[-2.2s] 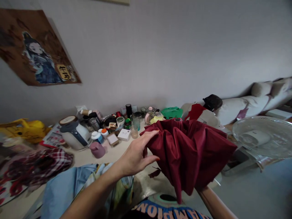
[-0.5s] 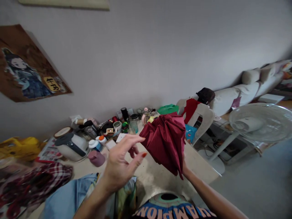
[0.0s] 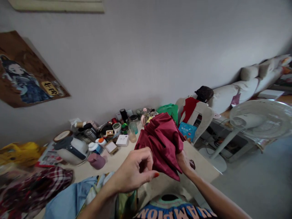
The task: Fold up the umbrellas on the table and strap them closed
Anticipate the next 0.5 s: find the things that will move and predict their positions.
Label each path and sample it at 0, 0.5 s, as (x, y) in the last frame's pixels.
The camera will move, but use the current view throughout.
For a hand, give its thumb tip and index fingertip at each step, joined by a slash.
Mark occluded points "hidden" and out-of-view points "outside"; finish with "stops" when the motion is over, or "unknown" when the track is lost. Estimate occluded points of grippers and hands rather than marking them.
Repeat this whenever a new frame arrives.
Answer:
left hand: (158, 168)/(150, 168) (155, 150)/(147, 131)

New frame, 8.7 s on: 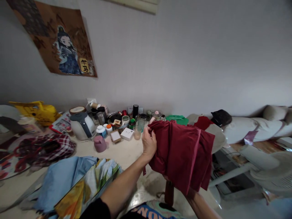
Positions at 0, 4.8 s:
burgundy folding umbrella: (180, 158) (152, 147)
left hand: (151, 131)/(152, 130) (146, 140)/(149, 141)

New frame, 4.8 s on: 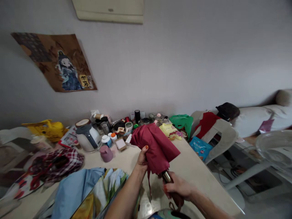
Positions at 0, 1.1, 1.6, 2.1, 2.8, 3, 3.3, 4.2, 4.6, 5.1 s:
burgundy folding umbrella: (156, 152) (169, 155) (171, 153) (172, 156) (177, 158) (170, 155) (170, 158) (169, 157) (163, 143) (159, 142)
left hand: (149, 145)/(152, 146) (175, 153)/(173, 144) (174, 160)/(177, 149) (181, 164)/(177, 144) (181, 169)/(179, 143) (172, 165)/(174, 143) (159, 146)/(174, 148) (174, 153)/(171, 142) (166, 149)/(154, 138) (160, 147)/(149, 137)

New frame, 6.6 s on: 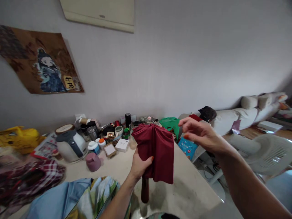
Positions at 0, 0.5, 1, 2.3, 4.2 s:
burgundy folding umbrella: (154, 153) (155, 153) (154, 152) (173, 175) (164, 175)
left hand: (154, 156)/(146, 146) (152, 156)/(144, 145) (153, 155)/(146, 146) (164, 179)/(160, 151) (147, 157)/(156, 161)
right hand: (182, 135)/(183, 135) (177, 134)/(175, 132) (178, 136)/(177, 134) (169, 132)/(166, 130) (160, 144)/(159, 144)

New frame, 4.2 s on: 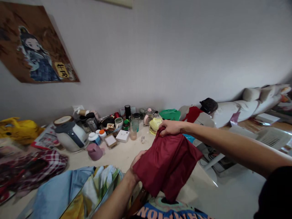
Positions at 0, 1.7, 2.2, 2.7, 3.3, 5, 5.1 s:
burgundy folding umbrella: (165, 165) (155, 158) (159, 151) (159, 153) (163, 152) stops
left hand: (149, 149)/(157, 152) (150, 158)/(154, 156) (158, 158)/(154, 143) (161, 168)/(163, 162) (168, 167)/(161, 150) (156, 161)/(161, 140) unknown
right hand: (161, 136)/(161, 136) (163, 139)/(157, 129) unknown

